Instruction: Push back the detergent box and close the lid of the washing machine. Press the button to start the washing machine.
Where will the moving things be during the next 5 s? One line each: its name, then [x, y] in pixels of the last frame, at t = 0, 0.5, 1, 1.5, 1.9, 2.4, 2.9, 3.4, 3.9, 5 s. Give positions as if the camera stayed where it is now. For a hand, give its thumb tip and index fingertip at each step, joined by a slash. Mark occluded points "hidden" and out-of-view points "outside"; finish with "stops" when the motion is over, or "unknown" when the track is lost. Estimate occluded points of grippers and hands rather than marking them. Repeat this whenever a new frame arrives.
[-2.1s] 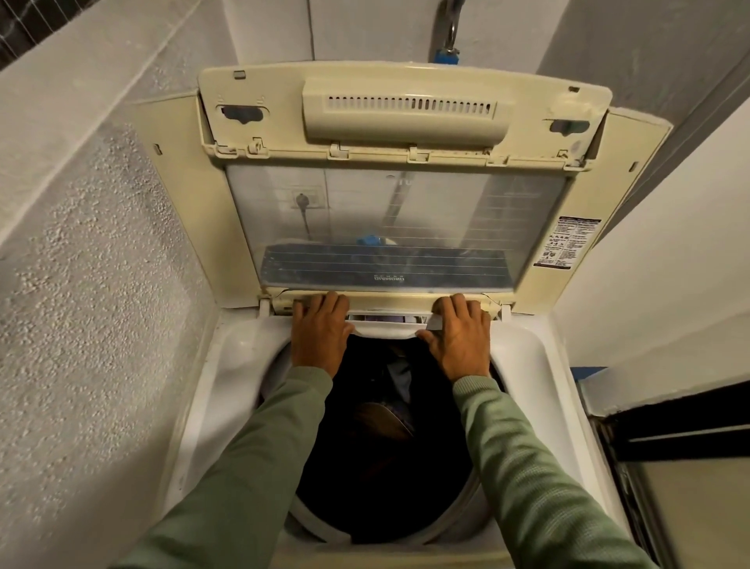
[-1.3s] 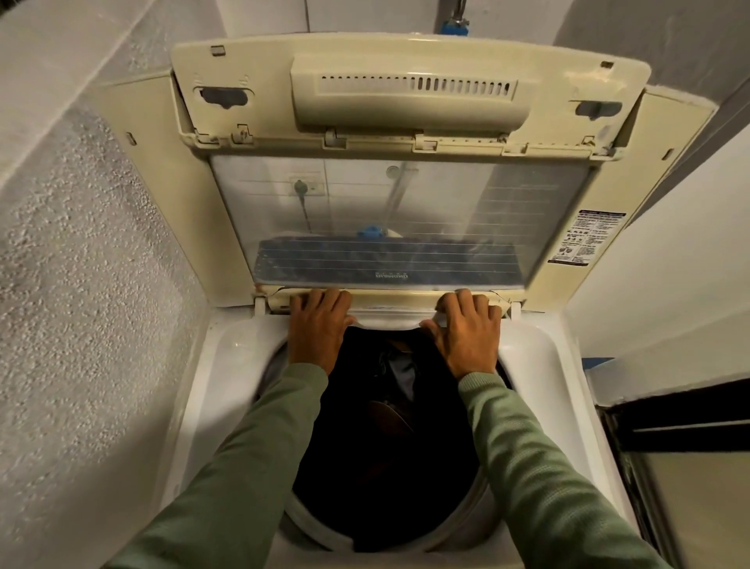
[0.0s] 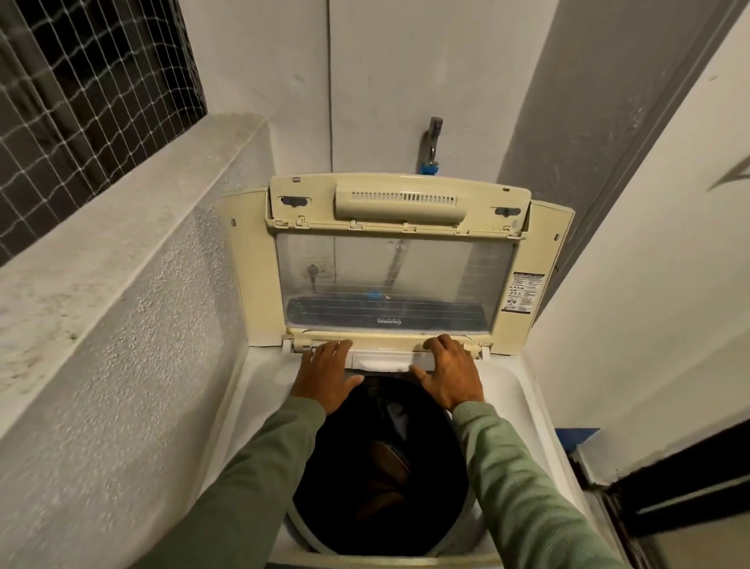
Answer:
washing machine lid with window: [393, 265] [393, 265] [393, 265] [393, 267] [394, 282] [393, 325] [390, 399] [388, 421] stops
left hand: [362, 372]/[350, 336] [346, 304]/[349, 276] [371, 186]/[356, 148] [374, 201]/[348, 186] [373, 243]/[329, 216] [375, 378]/[339, 325] [349, 568]/[319, 530] outside/[328, 533] [329, 556]/[326, 530] outside/[298, 525]
right hand: [412, 367]/[424, 350] [423, 302]/[432, 307] [420, 187]/[441, 177] [415, 182]/[445, 187] [423, 214]/[457, 230] [441, 357]/[480, 350] [423, 568]/[460, 523] outside [434, 543]/[437, 538] outside/[516, 550]

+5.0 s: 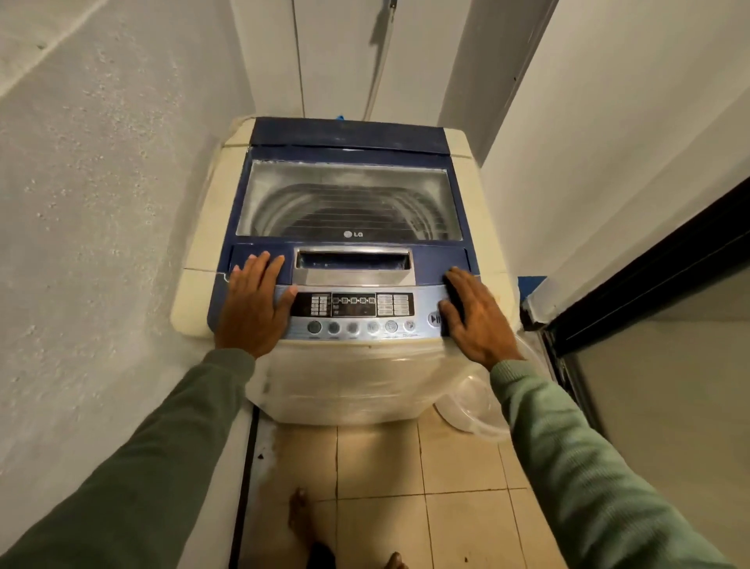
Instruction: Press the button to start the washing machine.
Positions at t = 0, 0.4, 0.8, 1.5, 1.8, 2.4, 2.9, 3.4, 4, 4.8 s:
left hand: [292, 287]/[276, 262] [280, 288]/[267, 260] [270, 295]/[268, 262] [268, 294]/[265, 263] [270, 294]/[267, 263] [273, 293]/[268, 262] [274, 292]/[270, 262] [274, 292]/[268, 262] [276, 291]/[267, 261] [315, 317]/[281, 262]
right hand: [443, 300]/[449, 272] [450, 295]/[464, 262] stops

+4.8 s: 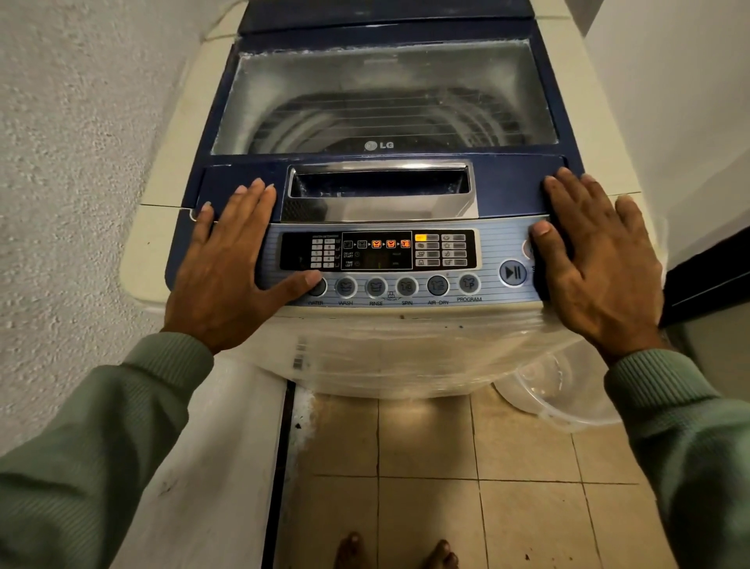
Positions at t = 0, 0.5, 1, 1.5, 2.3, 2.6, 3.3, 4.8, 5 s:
left hand: [315, 271]/[266, 189] [322, 277]/[270, 187] [322, 280]/[269, 190] [335, 280]/[269, 190] [352, 285]/[271, 187] [354, 285]/[273, 191] [355, 284]/[272, 192] [268, 220]/[266, 186] [264, 223]/[265, 187]
right hand: [547, 220]/[556, 174] [542, 221]/[553, 174] [534, 228]/[554, 175] [530, 227]/[554, 174] [527, 228]/[553, 174] [527, 227]/[553, 174] [526, 229]/[553, 175] [516, 258]/[552, 177] [535, 234]/[554, 174]

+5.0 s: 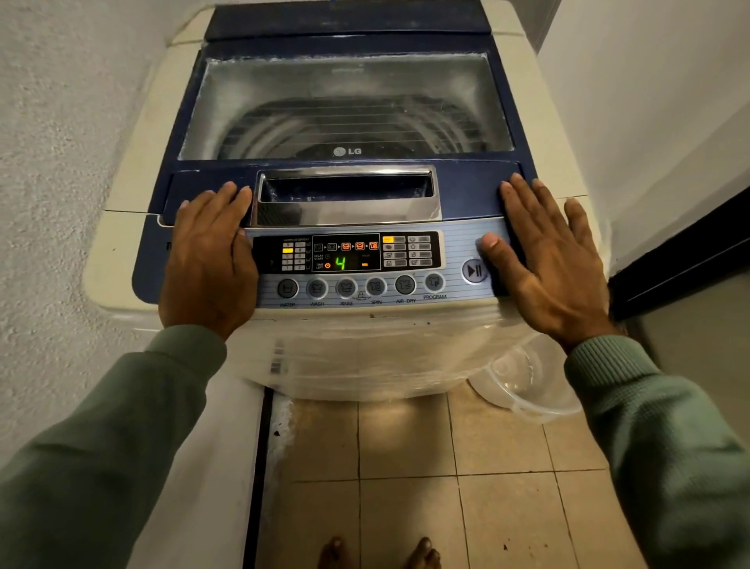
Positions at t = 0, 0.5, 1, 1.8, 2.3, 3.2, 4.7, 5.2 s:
right hand: [492, 234]/[509, 179] [522, 214]/[519, 180] [513, 218]/[515, 184] [522, 212]/[521, 177] [523, 212]/[521, 176] [495, 225]/[519, 177] [471, 262]/[506, 174] [472, 260]/[506, 173]

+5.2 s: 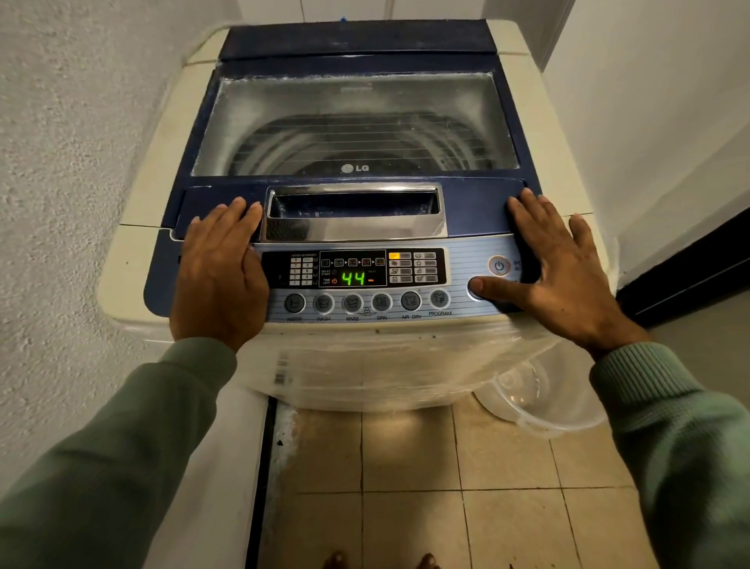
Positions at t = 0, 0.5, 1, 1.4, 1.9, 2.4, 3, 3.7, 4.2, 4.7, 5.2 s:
right hand: [477, 278]/[511, 192] [478, 277]/[512, 192] [478, 279]/[509, 193] [477, 282]/[509, 192] [470, 282]/[508, 192] [476, 280]/[510, 191] [495, 241]/[510, 191] [533, 227]/[522, 199] stops

